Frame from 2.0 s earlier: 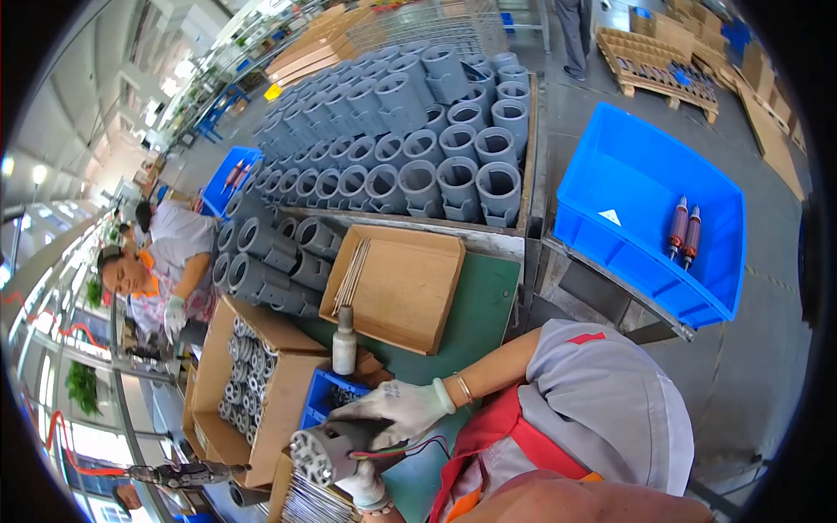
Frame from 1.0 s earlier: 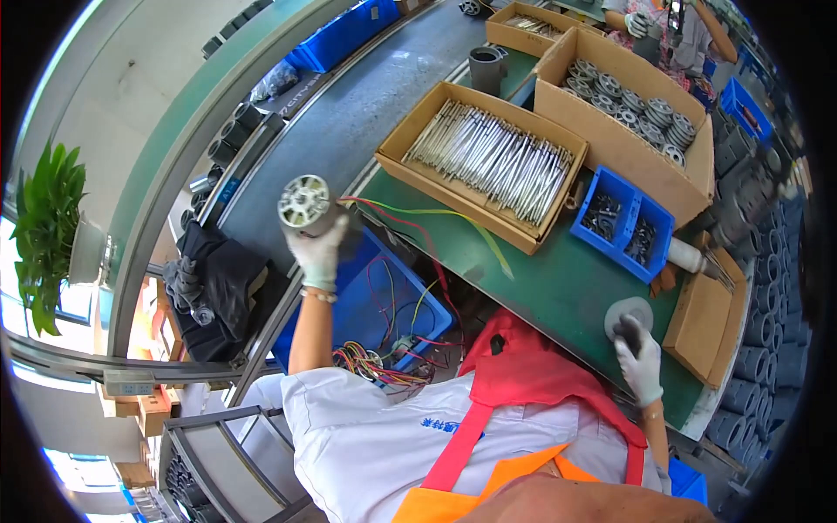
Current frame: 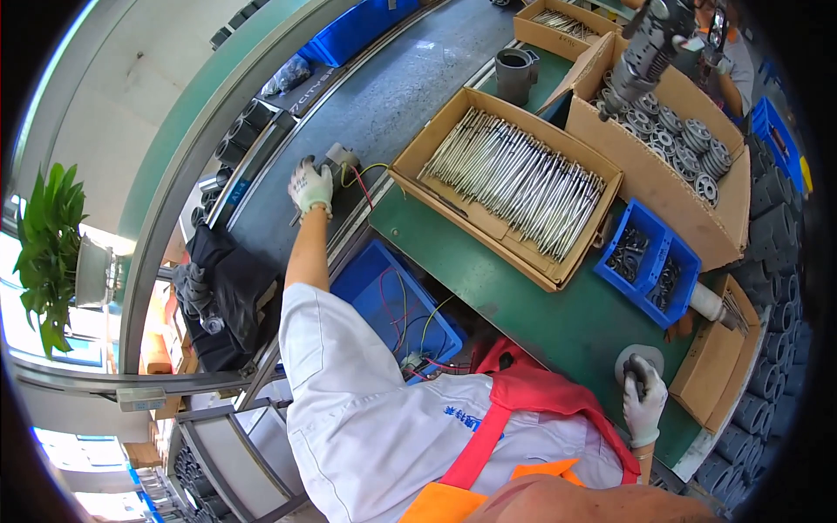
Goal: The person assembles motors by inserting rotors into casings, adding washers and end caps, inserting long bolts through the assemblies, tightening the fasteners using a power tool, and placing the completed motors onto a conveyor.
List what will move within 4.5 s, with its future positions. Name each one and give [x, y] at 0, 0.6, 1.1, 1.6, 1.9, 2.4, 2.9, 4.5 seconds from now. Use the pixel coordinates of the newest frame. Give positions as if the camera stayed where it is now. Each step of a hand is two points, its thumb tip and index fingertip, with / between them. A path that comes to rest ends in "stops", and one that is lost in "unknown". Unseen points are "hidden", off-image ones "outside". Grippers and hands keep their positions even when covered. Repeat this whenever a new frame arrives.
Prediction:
bunch of metal end caps: hidden hidden hidden hidden hidden hidden [651, 160] [755, 196]
left hand: [334, 170]/[316, 165] [255, 232]/[254, 245] [284, 207]/[279, 224] [282, 263]/[259, 245] [361, 214]/[354, 190] [485, 215]/[497, 206] [477, 235]/[483, 223] [524, 258]/[528, 246]
right hand: [631, 377]/[635, 361] [641, 382]/[648, 367] [739, 364]/[746, 348] [670, 160]/[674, 156] [639, 167]/[644, 165] [639, 183]/[645, 177] [643, 189]/[640, 178] [763, 240]/[767, 197]

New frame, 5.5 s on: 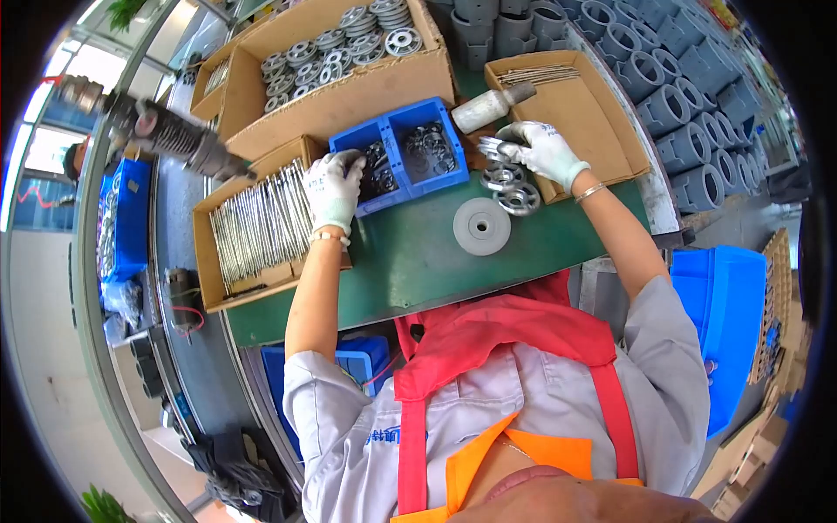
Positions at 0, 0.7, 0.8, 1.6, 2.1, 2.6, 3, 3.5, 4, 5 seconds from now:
copper-wound rotor: hidden hidden hidden [717, 369] hidden hidden hidden [637, 250] [594, 260] [509, 198]
left hand: [360, 163]/[356, 160] [377, 178]/[371, 168] [444, 222]/[442, 204] [471, 239]/[465, 183] [486, 240]/[457, 190] [491, 243]/[470, 206] [472, 233]/[449, 204] [478, 265]/[444, 217] [503, 252]/[476, 200] [506, 246]/[466, 188]
right hand: [506, 150]/[503, 137] [503, 259]/[495, 242] [504, 262]/[495, 237] [788, 355]/[789, 344] [700, 337]/[714, 343] [721, 306]/[732, 298] [759, 278]/[754, 259] [606, 275]/[624, 230] [564, 278]/[568, 236] [474, 225]/[472, 195]

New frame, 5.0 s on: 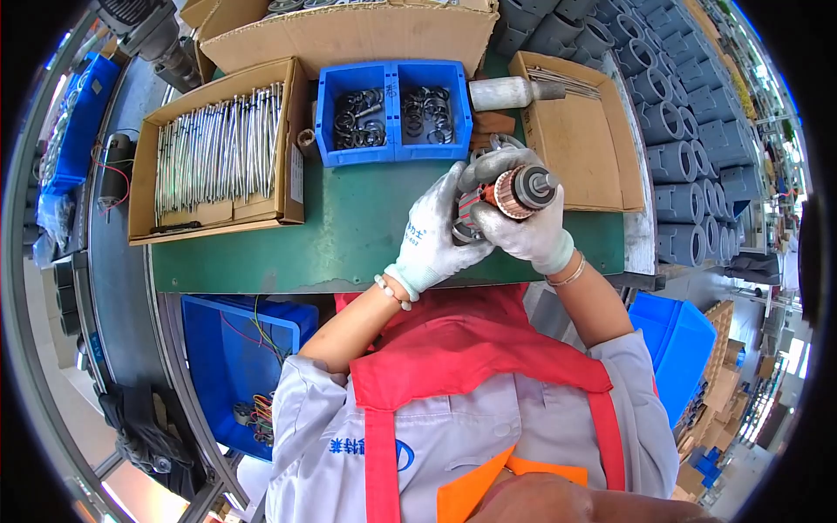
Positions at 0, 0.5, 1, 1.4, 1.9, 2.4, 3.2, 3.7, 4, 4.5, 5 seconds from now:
round spoked metal end cap: [467, 225] [469, 226] [467, 221] [466, 216] [466, 216] [466, 216] [466, 216] [475, 228] [547, 245] hidden hidden
copper-wound rotor: [510, 194] [486, 195] hidden hidden hidden hidden hidden hidden hidden hidden [511, 178]
white guide sleeve with metal tip: [511, 93] [502, 98] [515, 112] [545, 148] [545, 148] [545, 148] [545, 148] [545, 148] [545, 148] [611, 125] [643, 115]
grey cylindrical motor casing: hidden hidden outside outside outside [588, 254] [382, 225] hidden [610, 94] [521, 185] [488, 192]
left hand: [487, 244]/[460, 169] [486, 246]/[451, 176] [464, 218]/[456, 187] [431, 259]/[385, 195] [389, 259]/[376, 235] [460, 299]/[466, 267] [408, 250]/[372, 191] unknown
right hand: [473, 212]/[482, 177] [551, 83]/[549, 84] [500, 118]/[548, 46] [618, 30]/[614, 9] outside [573, 279]/[577, 245] [545, 260]/[585, 209] [473, 223]/[482, 136] [653, 213]/[659, 119] [514, 200]/[531, 117] [692, 115]/[701, 94]

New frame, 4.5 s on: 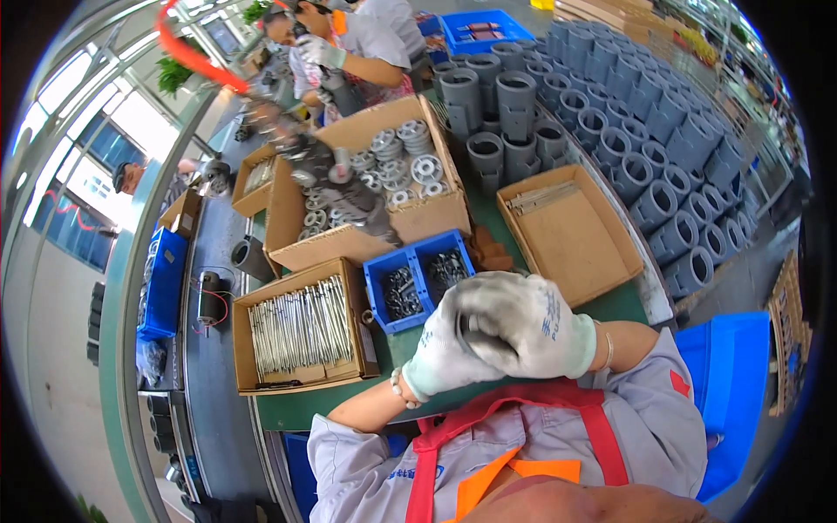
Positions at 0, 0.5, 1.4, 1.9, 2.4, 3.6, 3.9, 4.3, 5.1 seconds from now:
white guide sleeve with metal tip: [541, 257] [581, 214] [590, 263] stops
grey slotted end cap with wires: hidden hidden hidden hidden hidden [360, 512] [348, 469] [334, 469] [296, 466]
left hand: [508, 361]/[495, 299] [495, 375]/[457, 310] [498, 352]/[480, 325] [503, 353]/[473, 322] [457, 396]/[430, 363] [375, 506]/[374, 503] [368, 480]/[362, 479] [349, 461]/[340, 463] [295, 481]/[295, 475]
right hand: [471, 347]/[461, 307] [610, 196]/[615, 165] [510, 375]/[502, 290] [516, 361]/[513, 279] [459, 287]/[457, 284] [583, 204]/[565, 188] [559, 221]/[538, 206] [554, 261]/[533, 256] [520, 338]/[498, 322]

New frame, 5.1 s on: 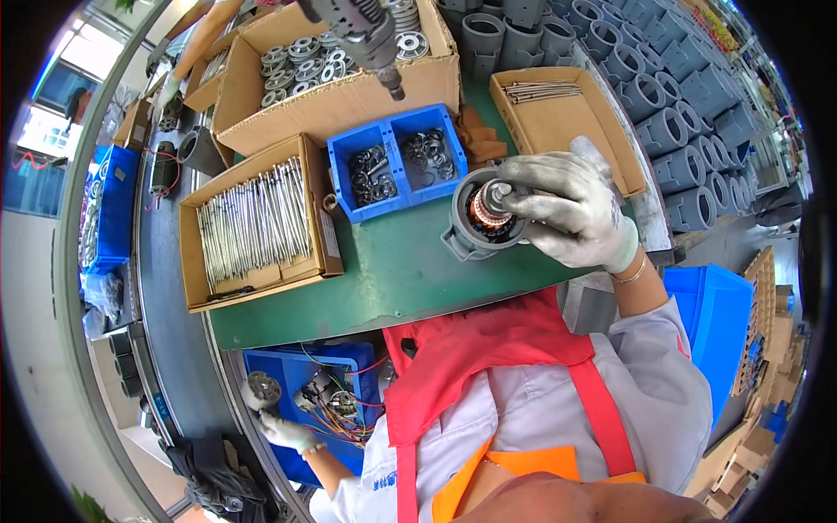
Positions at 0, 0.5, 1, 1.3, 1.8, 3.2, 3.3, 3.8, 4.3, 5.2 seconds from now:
grey cylindrical motor casing: [484, 216] [484, 216] [484, 216] [484, 216] [493, 221] [467, 225] [468, 215] [473, 205] [479, 194] hidden
grey slotted end cap with wires: [262, 390] [498, 264] [578, 218] [606, 155] [552, 146] [492, 196] [500, 190] stops
long steel bolt: hidden hidden hidden hidden hidden hidden hidden [217, 252] [371, 83] [489, 67]
left hand: [261, 410]/[261, 402] [412, 307]/[436, 296] [546, 310]/[544, 288] [499, 272]/[482, 236] [495, 229]/[485, 173] [294, 201]/[283, 202] [308, 204]/[294, 209] [224, 253]/[223, 232] [400, 104]/[401, 67] [496, 124]/[503, 101]
right hand: [532, 225]/[512, 197] [503, 351]/[551, 241] [547, 309]/[604, 161] [581, 231]/[611, 120] [542, 216]/[546, 114] [506, 263]/[497, 155] [513, 262]/[503, 155] [538, 108]/[534, 95] [540, 100]/[538, 98] [546, 93]/[548, 87]

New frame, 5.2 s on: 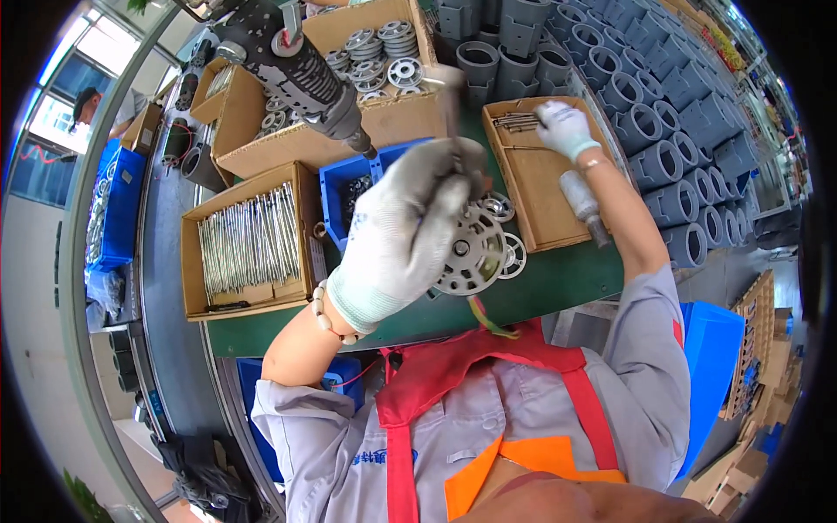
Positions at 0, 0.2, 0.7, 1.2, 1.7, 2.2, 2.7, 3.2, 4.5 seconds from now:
long steel bolt: [452, 124] [460, 134] [467, 146] [514, 174] [506, 210] [508, 211] [513, 210] [500, 220] [504, 223]
long steel bolt: hidden [601, 124] [567, 241] [524, 305] hidden hidden hidden hidden hidden
left hand: [454, 185]/[466, 158] [445, 191]/[457, 167] [450, 201]/[455, 182] [450, 214]/[469, 199] [456, 234]/[462, 210] stops
right hand: [539, 123]/[542, 116] [627, 106]/[611, 98] [541, 256]/[541, 238] [513, 320]/[485, 281] [508, 314]/[485, 288] [497, 322]/[486, 276] [502, 317]/[488, 277] [513, 307]/[486, 281] [503, 311]/[483, 272]

